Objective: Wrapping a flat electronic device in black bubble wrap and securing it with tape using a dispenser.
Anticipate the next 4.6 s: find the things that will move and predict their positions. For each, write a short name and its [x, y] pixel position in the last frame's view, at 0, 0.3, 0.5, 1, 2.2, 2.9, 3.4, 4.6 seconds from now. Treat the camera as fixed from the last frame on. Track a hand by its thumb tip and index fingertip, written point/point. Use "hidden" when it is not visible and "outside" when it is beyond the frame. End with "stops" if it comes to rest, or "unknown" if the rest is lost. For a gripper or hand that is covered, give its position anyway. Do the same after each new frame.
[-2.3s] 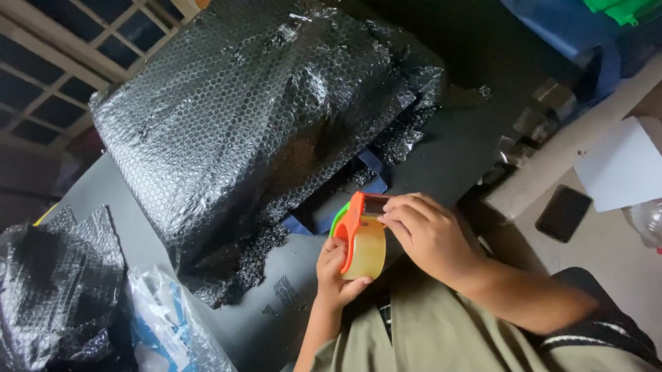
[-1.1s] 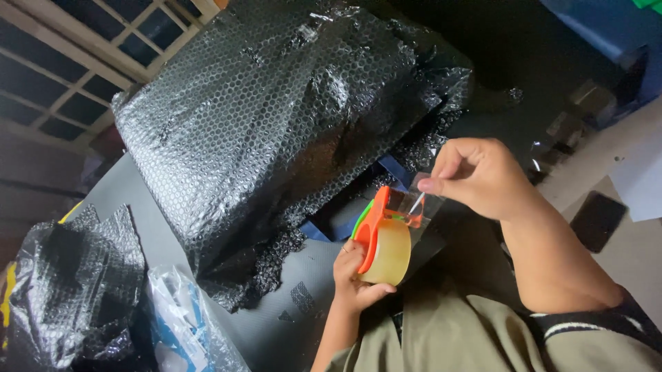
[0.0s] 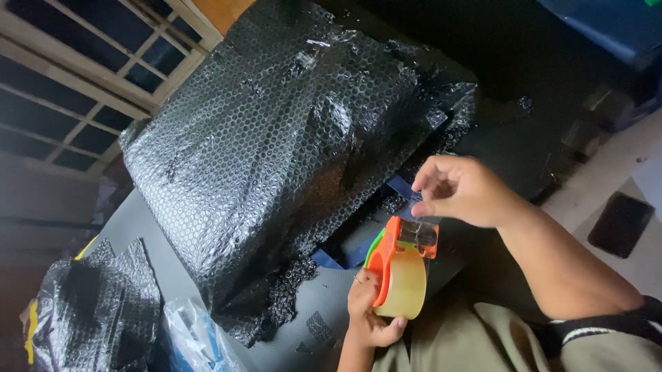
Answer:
orange and green tape dispenser: [398, 269] [396, 265] [395, 268] [392, 267] [405, 279] [408, 280] [401, 281] [407, 276]
clear tape strip: hidden hidden hidden [413, 207] [427, 224] [437, 222] [432, 216] [543, 202]
left hand: [402, 316]/[386, 303] [399, 314]/[391, 300] [400, 315]/[398, 295] [393, 312]/[385, 302] [405, 325]/[390, 314] stops
right hand: [411, 213]/[415, 195] [423, 266]/[425, 256] [416, 241]/[425, 225] [396, 194]/[404, 176] [420, 213]/[410, 201] [413, 207]/[420, 200] [423, 205]/[431, 195] [521, 232]/[555, 226]

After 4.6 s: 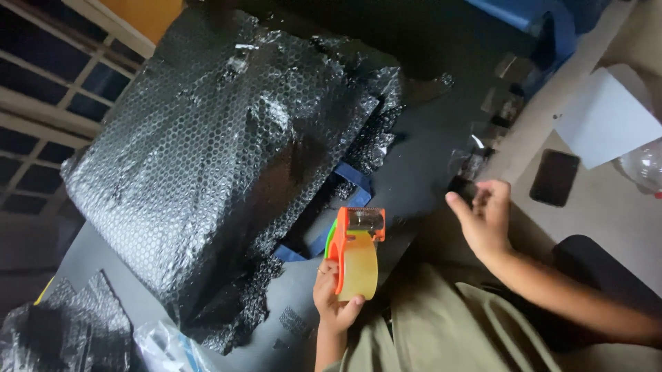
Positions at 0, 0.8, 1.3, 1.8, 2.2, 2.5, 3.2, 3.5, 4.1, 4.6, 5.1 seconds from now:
orange and green tape dispenser: [355, 254] [353, 264] [356, 266] [358, 269] [360, 268] [362, 264] [360, 270] [361, 268] [355, 264] stops
clear tape strip: hidden hidden hidden [380, 240] [382, 211] [382, 215] [444, 189] [452, 207] [437, 200] [443, 201] [443, 201]
left hand: [359, 297]/[347, 289] [368, 307]/[349, 292] [368, 312]/[352, 292] [366, 310]/[339, 303] [366, 310]/[351, 296] [368, 307]/[352, 295] [362, 310]/[343, 298] [365, 307]/[348, 301] [362, 307]/[346, 295] [367, 302]/[351, 283] [382, 298]/[361, 291]
right hand: [453, 197]/[480, 187] [368, 239]/[371, 245] [368, 258]/[383, 261] [390, 231]/[409, 223] [366, 209]/[389, 190] [363, 212]/[378, 202] [445, 179]/[447, 181] [439, 201]/[444, 201] [424, 207]/[439, 192] [363, 232]/[365, 208] [367, 235]/[369, 230]

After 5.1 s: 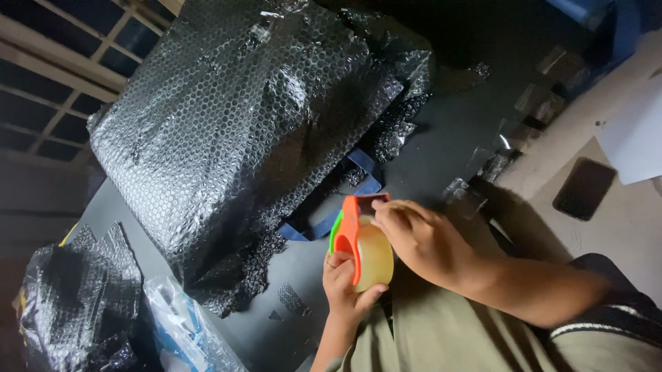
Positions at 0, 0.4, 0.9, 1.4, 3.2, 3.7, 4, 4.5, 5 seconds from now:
orange and green tape dispenser: [362, 244] [363, 247] [361, 246] [366, 247] [182, 350] [195, 337] [194, 346] stops
large black bubble wrap sheet: [258, 138] [258, 138] [258, 138] [258, 138] [258, 138] [258, 138] [258, 138] [202, 128] [184, 123]
navy blue bag with handle: [331, 198] [331, 198] [331, 198] [331, 198] [331, 198] [331, 198] [331, 198] [306, 170] [288, 160]
clear tape strip: hidden hidden [383, 212] [380, 192] [437, 229] stops
left hand: [385, 286]/[364, 275] [386, 298]/[357, 277] [373, 290]/[357, 274] [372, 293]/[358, 279] [215, 359]/outside [227, 311]/[197, 321] [301, 215]/[285, 197] [207, 179]/[202, 170] [182, 179]/[192, 170]
right hand: [378, 221]/[380, 216] [370, 239]/[395, 235] [388, 212]/[416, 205] [359, 183]/[380, 174] [426, 208]/[442, 195] [383, 206]/[364, 186] [368, 195]/[343, 181] [362, 167]/[361, 161] [377, 182]/[364, 180]

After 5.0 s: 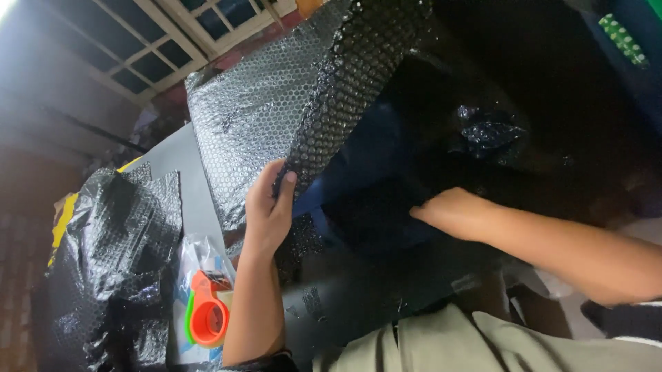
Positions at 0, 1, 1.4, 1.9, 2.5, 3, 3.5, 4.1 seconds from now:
large black bubble wrap sheet: [300, 124] [312, 108] [322, 123] [327, 132] [334, 128] stops
navy blue bag with handle: [362, 181] [354, 166] hidden hidden hidden hidden hidden hidden
left hand: [286, 173]/[297, 168] [293, 185]/[294, 181] [350, 212]/[348, 218] [354, 210]/[360, 205] [374, 221]/[365, 195] [380, 222]/[365, 185] [361, 187]/[355, 187] [354, 167]/[355, 166]
right hand: [437, 230]/[424, 224] [362, 134]/[355, 118] [417, 92]/[401, 81] [404, 115]/[413, 57] [405, 204]/[404, 162] [397, 197]/[409, 194] [373, 145]/[380, 153] [368, 152]/[372, 144]

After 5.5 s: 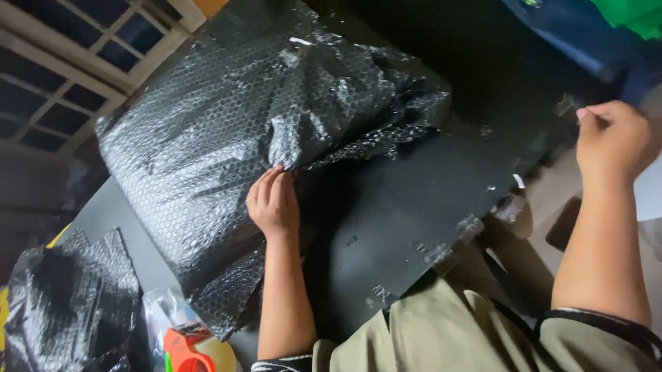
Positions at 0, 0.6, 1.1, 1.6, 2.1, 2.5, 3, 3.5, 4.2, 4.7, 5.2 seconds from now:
large black bubble wrap sheet: [250, 139] [246, 145] [243, 145] [245, 141] [247, 139] [246, 140] [251, 133] [252, 151] [268, 140] [268, 136] [263, 138]
clear tape strip: [571, 107] [291, 172] [281, 169] [282, 166] [282, 166] [280, 163] hidden hidden hidden hidden hidden
left hand: [285, 171]/[288, 175] [287, 171]/[284, 170] [288, 175]/[283, 171] [296, 172]/[280, 170] [294, 173]/[280, 173] [296, 178]/[281, 176] [179, 241]/[160, 239] [209, 273]/[170, 274] [260, 303]/[253, 280] [272, 267]/[268, 253] [262, 275]/[256, 259]
right hand: [578, 112]/[579, 114] [300, 175]/[311, 182] [283, 157]/[292, 167] [288, 159]/[278, 146] [296, 171]/[281, 165] [294, 164]/[280, 159] [304, 160]/[289, 158] [284, 287]/[261, 274] [292, 286]/[292, 259] [259, 277]/[276, 269] [257, 242]/[268, 239]

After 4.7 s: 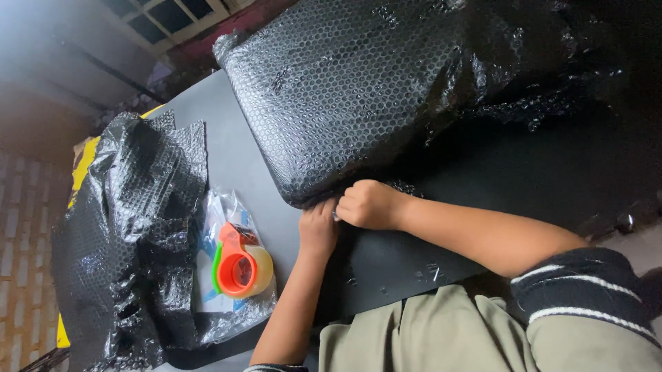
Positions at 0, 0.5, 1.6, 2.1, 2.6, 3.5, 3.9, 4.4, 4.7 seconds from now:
left hand: [334, 213]/[336, 199] [323, 217]/[326, 199] [316, 186]/[310, 184] [307, 175]/[304, 175] stops
right hand: [334, 214]/[351, 213] [359, 178]/[367, 180] [352, 157]/[365, 143] [372, 150]/[375, 145] [383, 165]/[374, 153] outside [410, 197]/[401, 182] [382, 169]/[382, 168] [384, 161]/[387, 161]

